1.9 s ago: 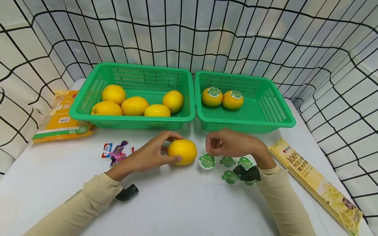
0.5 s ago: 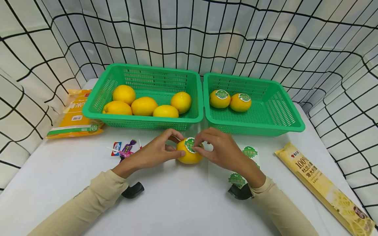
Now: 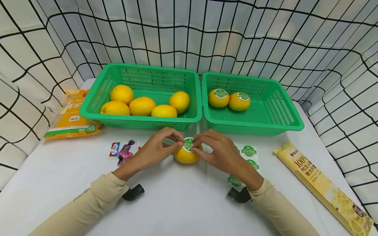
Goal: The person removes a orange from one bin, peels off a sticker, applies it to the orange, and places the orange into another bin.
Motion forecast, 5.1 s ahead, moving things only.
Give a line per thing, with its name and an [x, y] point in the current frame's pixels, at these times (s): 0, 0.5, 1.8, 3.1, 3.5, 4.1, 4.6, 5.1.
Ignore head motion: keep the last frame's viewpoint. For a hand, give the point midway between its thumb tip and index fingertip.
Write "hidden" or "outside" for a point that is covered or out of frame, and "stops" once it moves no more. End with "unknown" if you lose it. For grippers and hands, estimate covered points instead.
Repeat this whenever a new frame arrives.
yellow orange: [187, 151] [188, 151] [187, 151] [240, 148] [262, 127] [229, 109] [220, 111] [220, 111]
round green sticker: [189, 144] [188, 145] [189, 146] [248, 142] [275, 126] [232, 102] [221, 105] [223, 105]
left hand: [176, 142] [181, 144] [177, 143] [206, 127] stops
right hand: [186, 150] [187, 148] [186, 148] [229, 148] [251, 125] [220, 108] [208, 111] [210, 111]

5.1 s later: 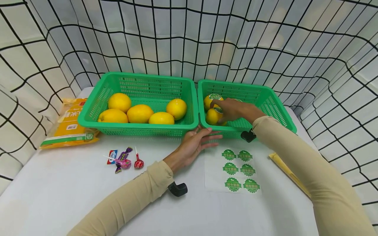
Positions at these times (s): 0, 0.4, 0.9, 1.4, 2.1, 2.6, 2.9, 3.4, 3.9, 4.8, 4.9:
yellow orange: [177, 109] [177, 109] [177, 109] [177, 109] [177, 109] [177, 109] [177, 109] [173, 98] [181, 129] [185, 158] [185, 158]
left hand: [202, 130] [202, 130] [208, 142] [175, 113] [172, 91] [179, 100] [178, 104] [174, 91] [175, 119] [181, 155] [181, 155]
right hand: [207, 116] [205, 113] [215, 108] [201, 120] [188, 123] [189, 124] [189, 124] [189, 124] [192, 123] [215, 130] [221, 140]

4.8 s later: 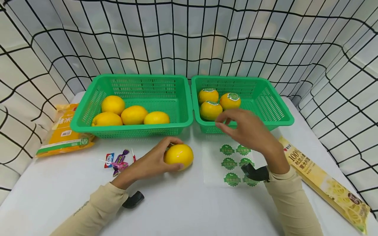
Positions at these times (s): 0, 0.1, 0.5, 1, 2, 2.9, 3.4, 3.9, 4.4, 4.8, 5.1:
round green sticker: [227, 149] [227, 149] [227, 149] [227, 150] [184, 148] [182, 148] stops
left hand: [176, 154] [175, 154] [177, 154] [174, 152] [171, 152] [168, 152] [167, 151] [168, 147] [169, 150] [170, 148] [169, 147]
right hand: [209, 127] [215, 136] [220, 149] [222, 147] [181, 142] [178, 144] [177, 147] [178, 149] [182, 152] stops

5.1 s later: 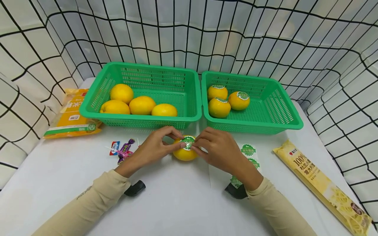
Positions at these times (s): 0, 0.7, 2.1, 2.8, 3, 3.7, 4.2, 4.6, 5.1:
yellow orange: [185, 149] [185, 149] [185, 149] [187, 149] [193, 150] [268, 112] [266, 110] [260, 104] [245, 112]
round green sticker: [188, 143] [187, 144] [188, 145] [190, 145] [195, 146] [277, 109] [274, 106] [266, 100] [247, 105]
left hand: [177, 141] [175, 141] [177, 139] [174, 140] [178, 140] [218, 126] [213, 123] [210, 124] [211, 126]
right hand: [187, 148] [181, 143] [183, 146] [179, 149] [187, 151] [260, 113] [257, 108] [250, 104] [235, 110]

